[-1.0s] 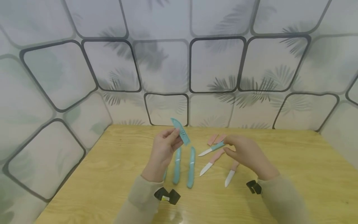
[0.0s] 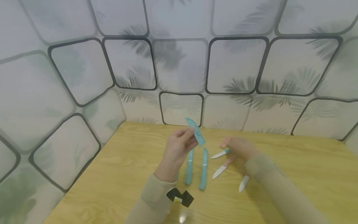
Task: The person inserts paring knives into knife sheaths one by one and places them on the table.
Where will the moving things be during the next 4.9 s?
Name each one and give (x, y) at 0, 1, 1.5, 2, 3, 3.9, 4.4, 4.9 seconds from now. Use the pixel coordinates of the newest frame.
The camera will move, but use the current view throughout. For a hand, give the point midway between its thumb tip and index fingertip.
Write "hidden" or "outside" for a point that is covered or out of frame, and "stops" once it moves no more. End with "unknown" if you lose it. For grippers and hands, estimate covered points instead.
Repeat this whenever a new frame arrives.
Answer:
blue knife sheath: (196, 131) (198, 131) (198, 132) (194, 129) (187, 124) (195, 129) (201, 130) (205, 133)
blue-handled paring knife: (225, 152) (226, 153) (231, 148) (228, 145) (221, 154) (225, 156) (226, 154) (227, 153)
left hand: (194, 130) (195, 129) (196, 130) (191, 127) (184, 122) (193, 129) (200, 131) (204, 133)

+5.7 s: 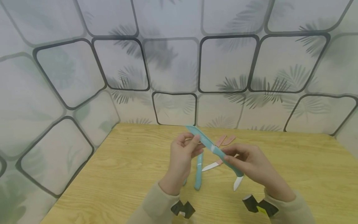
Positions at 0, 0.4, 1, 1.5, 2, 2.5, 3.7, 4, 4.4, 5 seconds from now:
blue knife sheath: (200, 136) (201, 136) (201, 133) (199, 131) (196, 127) (201, 130) stops
blue-handled paring knife: (219, 153) (219, 153) (217, 150) (215, 149) (208, 150) (209, 154) stops
pink-handled paring knife: (218, 163) (218, 163) (218, 163) (218, 163) (218, 163) (218, 163) (218, 163) (218, 164) (225, 164) (238, 166)
pink-handled paring knife: (240, 178) (240, 178) (240, 178) (240, 178) (240, 178) (240, 178) (240, 178) (240, 178) (240, 178) (241, 171)
left hand: (199, 136) (200, 136) (208, 142) (206, 140) (200, 136) (203, 140) stops
right hand: (222, 154) (222, 154) (221, 152) (219, 153) (221, 154) (222, 154) (222, 163) (220, 165) (226, 164) (240, 168)

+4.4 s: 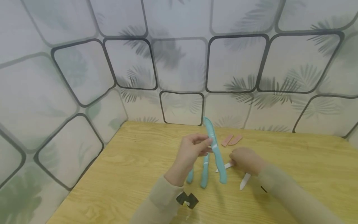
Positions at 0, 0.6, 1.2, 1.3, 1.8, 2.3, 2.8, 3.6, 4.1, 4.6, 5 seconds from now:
blue knife sheath: (210, 131) (211, 131) (211, 132) (212, 132) (212, 131) (214, 131) (218, 136) (225, 155) (220, 155) (221, 155) (223, 158)
blue-handled paring knife: (217, 154) (218, 153) (218, 156) (218, 156) (219, 154) (221, 153) (224, 157) (225, 172) (221, 170) (223, 170) (225, 173)
pink-handled paring knife: (232, 164) (245, 166) stops
left hand: (212, 139) (212, 139) (212, 141) (212, 141) (214, 141) (215, 141) (218, 144) (220, 163) (214, 160) stops
right hand: (233, 164) (247, 168) (247, 166) (246, 161) (244, 150) (249, 150) (252, 150) (252, 150) stops

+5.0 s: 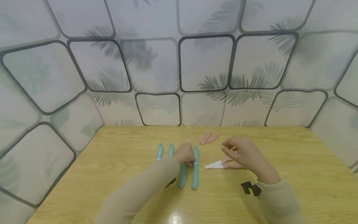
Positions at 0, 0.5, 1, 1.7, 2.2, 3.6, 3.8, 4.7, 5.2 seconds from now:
pink knife sheath: (205, 138) (205, 138) (205, 138) hidden hidden (196, 119) (189, 124) (180, 137) (178, 137)
left hand: (192, 159) (200, 148) (208, 133) (215, 134) (214, 135) (197, 120) (190, 124) (179, 136) (177, 135)

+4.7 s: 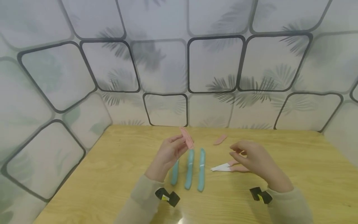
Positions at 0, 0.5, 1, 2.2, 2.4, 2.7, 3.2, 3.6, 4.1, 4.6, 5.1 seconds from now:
pink-handled paring knife: (229, 164) (229, 164) (229, 164) (228, 164) (228, 163) (230, 161) (231, 160) (226, 141) (216, 143) (209, 146) (208, 147)
pink knife sheath: (187, 138) (185, 138) (185, 137) (184, 137) (184, 137) (184, 137) (184, 137) (180, 134) (172, 129) stops
left hand: (187, 137) (185, 136) (185, 136) (184, 135) (184, 136) (184, 136) (184, 135) (179, 132) (172, 129) (171, 127) (174, 129)
right hand: (230, 152) (231, 153) (237, 158) (233, 166) (233, 166) (237, 164) (237, 162) (235, 149) (226, 151) (219, 155) (219, 157)

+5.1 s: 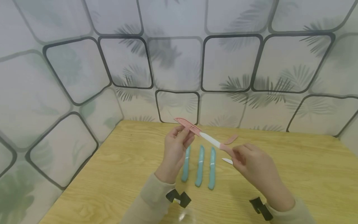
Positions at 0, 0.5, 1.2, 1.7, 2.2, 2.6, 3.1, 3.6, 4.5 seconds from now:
pink-handled paring knife: (222, 146) (220, 147) (219, 148) (219, 147) (219, 148) (219, 148) (219, 148) (216, 149) (215, 154)
pink knife sheath: (189, 126) (190, 127) (197, 132) (201, 135) (204, 138) (204, 138) (204, 137) (203, 135) (206, 138)
left hand: (188, 126) (190, 128) (198, 133) (202, 136) (205, 138) (205, 138) (205, 139) (205, 138) (208, 141)
right hand: (234, 156) (232, 156) (231, 157) (231, 157) (230, 156) (229, 156) (230, 157) (225, 159) (246, 161)

